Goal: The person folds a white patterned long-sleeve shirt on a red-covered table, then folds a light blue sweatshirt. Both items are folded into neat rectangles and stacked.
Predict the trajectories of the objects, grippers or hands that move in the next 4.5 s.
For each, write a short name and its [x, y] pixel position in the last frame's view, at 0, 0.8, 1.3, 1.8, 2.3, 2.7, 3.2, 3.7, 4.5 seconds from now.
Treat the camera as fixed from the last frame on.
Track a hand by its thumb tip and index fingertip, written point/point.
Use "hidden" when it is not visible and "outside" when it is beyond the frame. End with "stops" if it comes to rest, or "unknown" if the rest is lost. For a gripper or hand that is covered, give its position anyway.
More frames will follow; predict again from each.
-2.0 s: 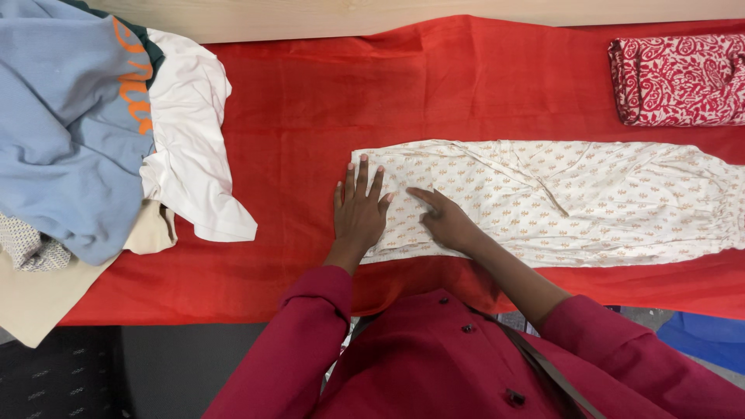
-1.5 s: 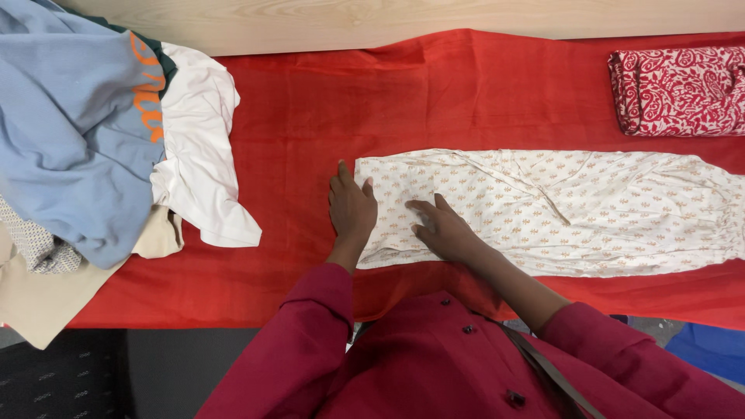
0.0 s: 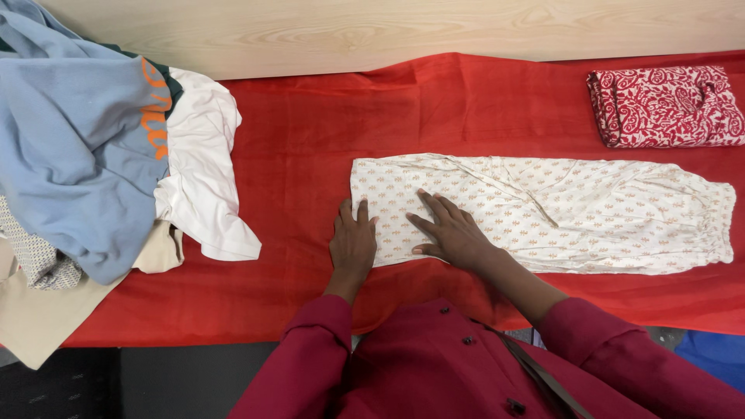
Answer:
white patterned garment: [544, 215] [544, 215] [544, 215] [544, 215] [544, 215] [544, 215] [517, 208] [541, 205] [551, 207]
left hand: [377, 219]/[363, 202] [365, 206]/[352, 193] [373, 209]/[355, 188] [376, 210]/[364, 187] [378, 206]/[369, 183] [378, 202]/[363, 178] [370, 197]/[358, 185] [435, 196]/[438, 179] [477, 225]/[454, 192]
right hand: [414, 254]/[407, 215] [408, 230]/[409, 199] [415, 193]/[424, 169] [414, 176]/[414, 160] [383, 225]/[390, 192] [384, 228]/[388, 196] [416, 210]/[414, 202] [468, 185]/[467, 189] [488, 202]/[496, 191]

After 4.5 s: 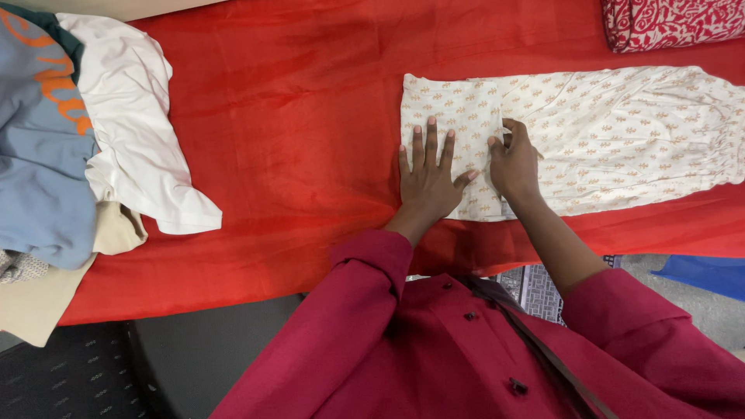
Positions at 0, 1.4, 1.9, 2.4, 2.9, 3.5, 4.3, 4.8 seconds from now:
white patterned garment: [570, 142] [600, 141] [600, 141] [600, 141] [608, 143] [639, 156] [635, 146] [636, 148]
left hand: [476, 170]/[451, 130] [459, 124]/[448, 93] [467, 135]/[439, 107] [460, 135]/[430, 109] [443, 129]/[406, 121] [543, 138]/[542, 125] [539, 133]/[538, 102] [581, 146]/[576, 109]
right hand: [492, 140]/[503, 125] [459, 166]/[473, 130] [478, 158]/[481, 128] [475, 161]/[476, 128] [482, 164]/[487, 134] [531, 111]/[526, 111] [570, 118]/[565, 112] [607, 129]/[617, 95]

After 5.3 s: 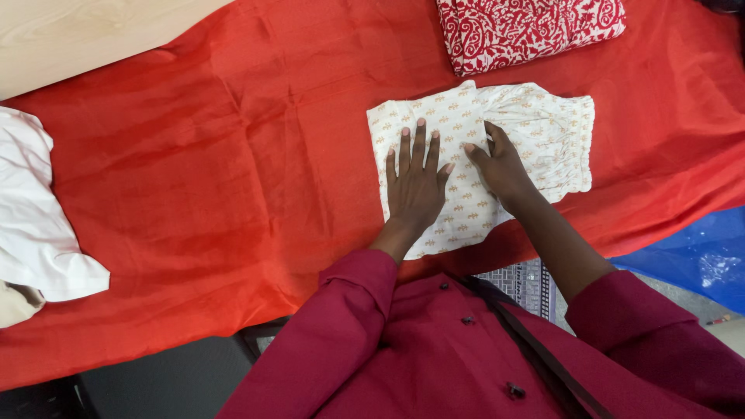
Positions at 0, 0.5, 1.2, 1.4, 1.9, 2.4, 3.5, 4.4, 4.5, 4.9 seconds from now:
white patterned garment: [480, 163] [475, 169] [475, 160] [475, 160] [475, 160] [475, 160] [571, 136] [529, 141] [529, 141] [537, 141]
left hand: [450, 165]/[435, 132] [443, 159]/[432, 130] [433, 149]/[425, 118] [426, 146]/[419, 117] [407, 152]/[388, 127] [400, 155]/[381, 129] [573, 151]/[577, 110] [524, 128]/[524, 88] [520, 129]/[520, 88] [524, 115]/[484, 97]
right hand: [467, 147]/[481, 126] [459, 161]/[472, 134] [459, 176]/[485, 136] [460, 185]/[476, 150] [516, 151]/[502, 151] [440, 160]/[446, 127] [607, 124]/[611, 124] [541, 132]/[553, 99] [539, 131]/[552, 98] [546, 130]/[562, 93]

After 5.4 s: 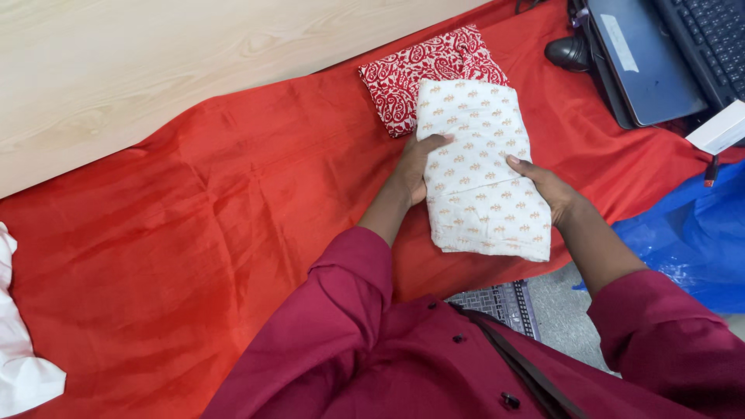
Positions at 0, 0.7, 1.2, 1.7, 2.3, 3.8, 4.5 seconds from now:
white patterned garment: [480, 170] [491, 156] [489, 112] [421, 76] [396, 68] [409, 62] [409, 62]
left hand: [451, 141]/[451, 124] [447, 173]/[449, 177] [439, 123]/[423, 100] [372, 75]/[359, 65] [348, 90]/[315, 83] [332, 87]/[318, 77] [249, 186]/[244, 173]
right hand: [507, 159]/[485, 164] [523, 135]/[519, 115] [531, 114]/[520, 97] [455, 85]/[464, 78] [423, 76]/[432, 70] [388, 71]/[399, 43] [315, 165]/[316, 142]

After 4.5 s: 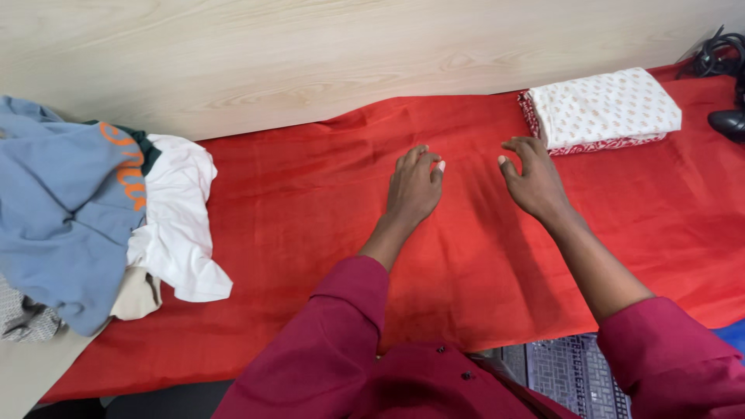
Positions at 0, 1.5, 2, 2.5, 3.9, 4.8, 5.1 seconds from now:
light blue sweatshirt with orange lettering: [67, 209] [67, 209] [67, 209] [49, 235] [255, 204] [372, 238] [346, 233]
left hand: [441, 164]/[435, 155] [230, 217]/[225, 205] [105, 214]/[97, 202] outside [189, 199]/[183, 181] [363, 190]/[362, 200] [359, 202]/[370, 170]
right hand: [501, 158]/[504, 142] [268, 205]/[264, 192] [130, 207]/[121, 196] [78, 225]/[68, 218] [291, 95]/[278, 91] [450, 195]/[461, 184] [427, 189]/[428, 177]

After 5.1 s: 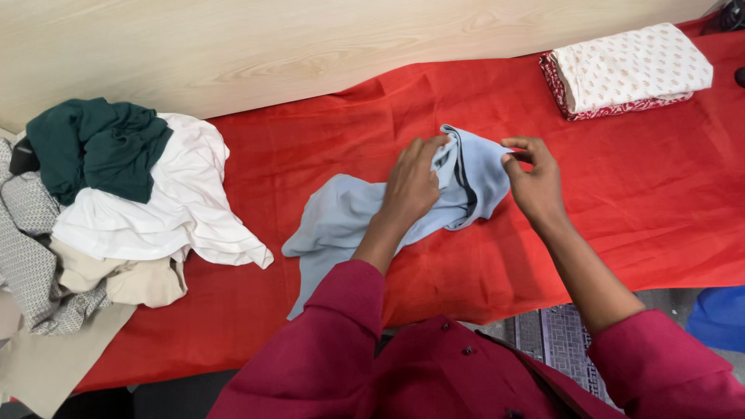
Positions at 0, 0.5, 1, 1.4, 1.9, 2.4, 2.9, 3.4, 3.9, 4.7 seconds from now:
light blue sweatshirt with orange lettering: [396, 209] [414, 222] [428, 194] [407, 215] [397, 205] [396, 204] [416, 193] [419, 181] [447, 151] [447, 169]
left hand: [432, 175]/[445, 139] [449, 173]/[445, 152] [389, 155]/[385, 150] [435, 140]/[432, 131] [424, 145]/[425, 136] [419, 142]/[420, 135] [417, 147]/[417, 139] [436, 96]/[430, 84] [430, 89]/[428, 87] [460, 114]/[446, 81]
right hand: [505, 157]/[506, 144] [457, 172]/[468, 166] [500, 104]/[512, 100] [434, 164]/[434, 129] [446, 161]/[438, 150] [444, 157]/[434, 147] [460, 114]/[457, 119] [454, 111]/[451, 121] [575, 21]/[567, 43] [471, 68]/[480, 79]

